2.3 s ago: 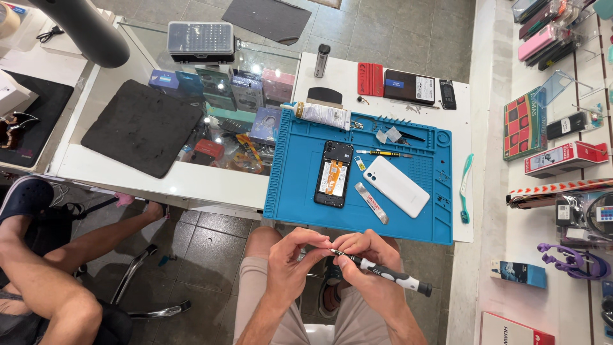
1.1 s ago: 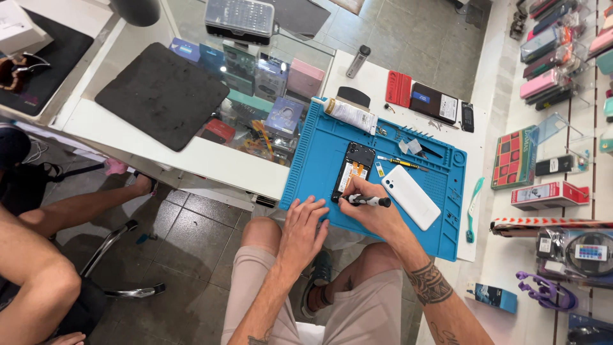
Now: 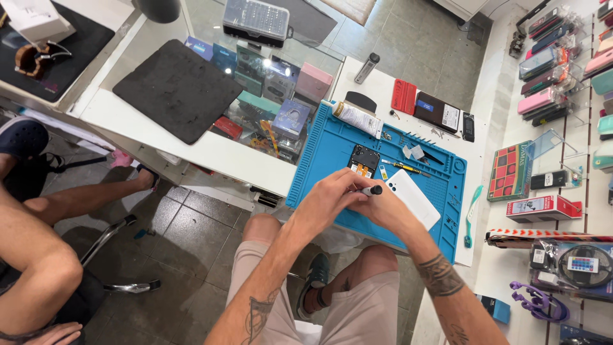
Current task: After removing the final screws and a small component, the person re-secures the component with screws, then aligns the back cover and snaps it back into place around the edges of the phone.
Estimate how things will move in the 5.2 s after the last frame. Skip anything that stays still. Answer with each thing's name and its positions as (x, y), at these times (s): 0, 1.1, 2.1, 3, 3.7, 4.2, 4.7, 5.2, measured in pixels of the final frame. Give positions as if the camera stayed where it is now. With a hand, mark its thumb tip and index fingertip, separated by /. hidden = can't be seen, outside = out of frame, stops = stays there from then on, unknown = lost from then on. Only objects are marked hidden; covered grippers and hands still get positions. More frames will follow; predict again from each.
black and white precision screwdriver: (367, 191) (353, 188) hidden hidden (393, 196) (411, 247) (399, 260) (396, 256)
left hand: (366, 195)/(370, 186) (339, 204)/(337, 186) (339, 204)/(337, 186) (331, 199)/(327, 192) (326, 196)/(326, 194) (331, 192)/(326, 191) (346, 221)/(346, 221) (348, 229)/(347, 228)
right hand: (346, 203)/(345, 196) (353, 193)/(361, 184) (359, 186)/(363, 170) (355, 183)/(360, 177) (390, 194)/(396, 194) (403, 241)/(408, 242) (372, 236)/(377, 231) (363, 237)/(367, 240)

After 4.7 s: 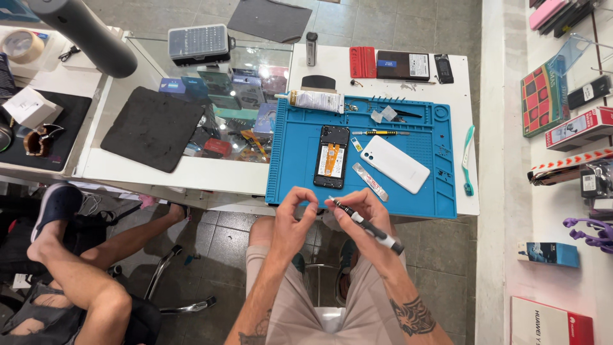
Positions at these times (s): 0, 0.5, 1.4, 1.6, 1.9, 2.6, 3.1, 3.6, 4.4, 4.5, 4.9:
black and white precision screwdriver: (369, 227) (368, 224) (359, 164) (355, 163) (344, 167) (331, 163) (337, 165) hidden hidden hidden hidden
left hand: (316, 203)/(316, 203) (320, 210)/(320, 209) (308, 205)/(309, 188) (308, 206)/(309, 190) (317, 184)/(318, 171) (329, 170)/(333, 157) (311, 174)/(323, 162) (335, 175)/(330, 178) (313, 170)/(307, 171) stops
right hand: (336, 211)/(342, 204) (332, 213)/(336, 215) (333, 173)/(340, 178) (332, 173)/(339, 179) (325, 172)/(335, 178) (336, 163)/(346, 161) (335, 164)/(346, 162) (334, 158)/(345, 162) (335, 162)/(342, 157) (331, 162)/(341, 157) (329, 164)/(341, 164)

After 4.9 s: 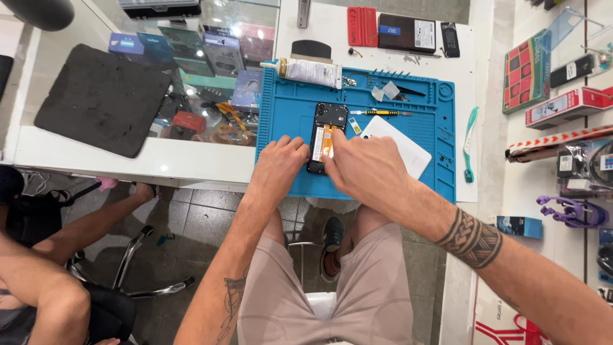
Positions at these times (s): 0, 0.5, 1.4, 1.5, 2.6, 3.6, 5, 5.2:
black and white precision screwdriver: hidden (367, 175) (359, 217) (359, 216) (370, 155) (347, 143) hidden hidden
left hand: (306, 158)/(301, 157) (297, 164)/(298, 165) (307, 182)/(314, 182) (306, 182)/(314, 182) (319, 184)/(321, 170) (337, 150)/(348, 150) (308, 161)/(323, 143) (298, 167)/(304, 158)
right hand: (331, 154)/(344, 153) (347, 170)/(335, 165) (321, 195)/(329, 193) (322, 194)/(330, 192) (343, 159)/(349, 166) (352, 153)/(353, 143) (345, 150)/(362, 154) (345, 152)/(362, 155)

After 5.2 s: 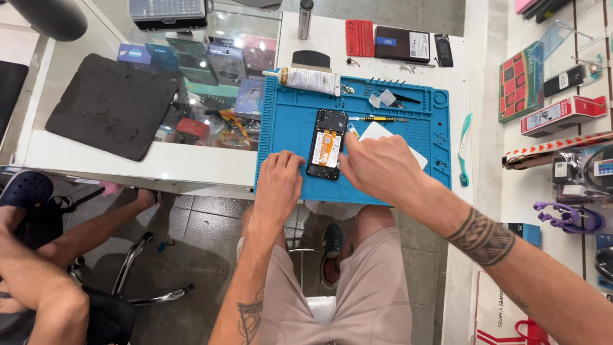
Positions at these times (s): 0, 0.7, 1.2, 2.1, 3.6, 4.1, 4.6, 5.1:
black and white precision screwdriver: hidden hidden (371, 156) (365, 203) (350, 186) (356, 184) stops
left hand: (296, 173)/(302, 165) (300, 173)/(299, 170) (304, 178)/(300, 176) (293, 163)/(294, 155) (300, 175)/(303, 153) (310, 173)/(310, 167) stops
right hand: (341, 156)/(357, 159) (335, 160)/(352, 156) (360, 160)/(374, 150) (337, 185)/(332, 177) (311, 173)/(312, 169) (320, 173)/(320, 172) stops

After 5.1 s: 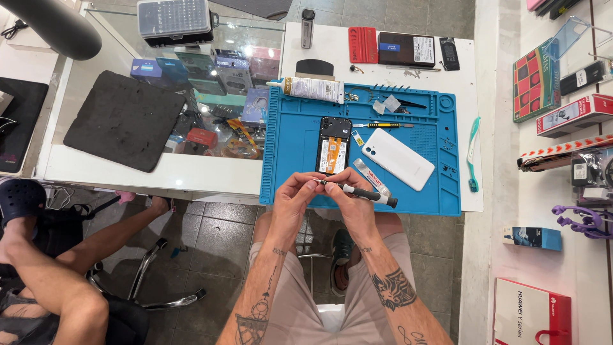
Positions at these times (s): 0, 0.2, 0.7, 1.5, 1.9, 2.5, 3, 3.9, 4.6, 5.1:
black and white precision screwdriver: (363, 193) (364, 186) (330, 157) (311, 166) hidden hidden hidden hidden hidden hidden
left hand: (314, 181)/(317, 178) (311, 183)/(310, 173) (296, 180)/(301, 174) (329, 164)/(333, 150) (313, 171)/(312, 162) (324, 187)/(312, 168) (324, 189)/(312, 166) stops
right hand: (323, 182)/(323, 180) (327, 175)/(328, 174) (320, 163)/(329, 168) (326, 175)/(323, 137) (328, 169)/(335, 161) (320, 165)/(329, 162) (321, 160)/(330, 162) (316, 160)/(329, 160) (320, 161)/(327, 157) (319, 163)/(321, 156)

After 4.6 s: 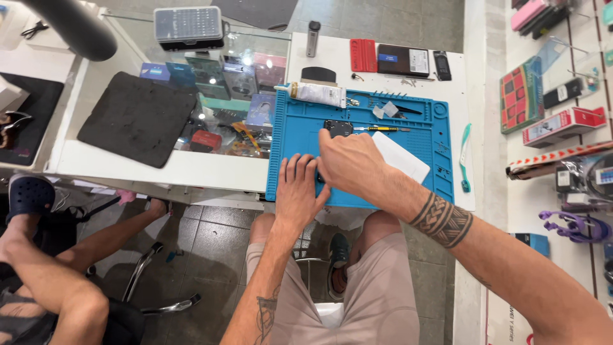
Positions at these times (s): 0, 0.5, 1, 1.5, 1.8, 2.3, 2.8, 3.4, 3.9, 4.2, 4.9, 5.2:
black and white precision screwdriver: hidden hidden (298, 155) (341, 146) stops
black smartphone body: (336, 149) (336, 149) (336, 149) (343, 151) (343, 173) (346, 173) (343, 168) (343, 172) (347, 165) (341, 163) (356, 170) (357, 176)
white phone back cover: (398, 160) (398, 160) (398, 160) (398, 160) (398, 160) (392, 158) (354, 161) (345, 168) (344, 162) (341, 164) (353, 176) (352, 183)
left hand: (326, 187)/(316, 164) (330, 185)/(316, 161) (298, 170)/(290, 181) (317, 162)/(316, 162) (305, 151)/(327, 146) (301, 159)/(333, 146) (291, 159)/(340, 142) (321, 155)/(338, 147) (342, 157)/(332, 146) (351, 167)/(354, 160) (333, 187)/(344, 170) (336, 190)/(347, 176)
right hand: (327, 157)/(333, 153) (326, 158)/(328, 152) (339, 165)/(356, 153) (331, 173)/(358, 153) (345, 201)/(353, 174) (396, 175)/(399, 145) (359, 185)/(363, 146) (356, 190)/(349, 159) (368, 182)/(358, 165) (352, 194)/(349, 158) (383, 168)/(373, 164) (373, 182)/(365, 175)

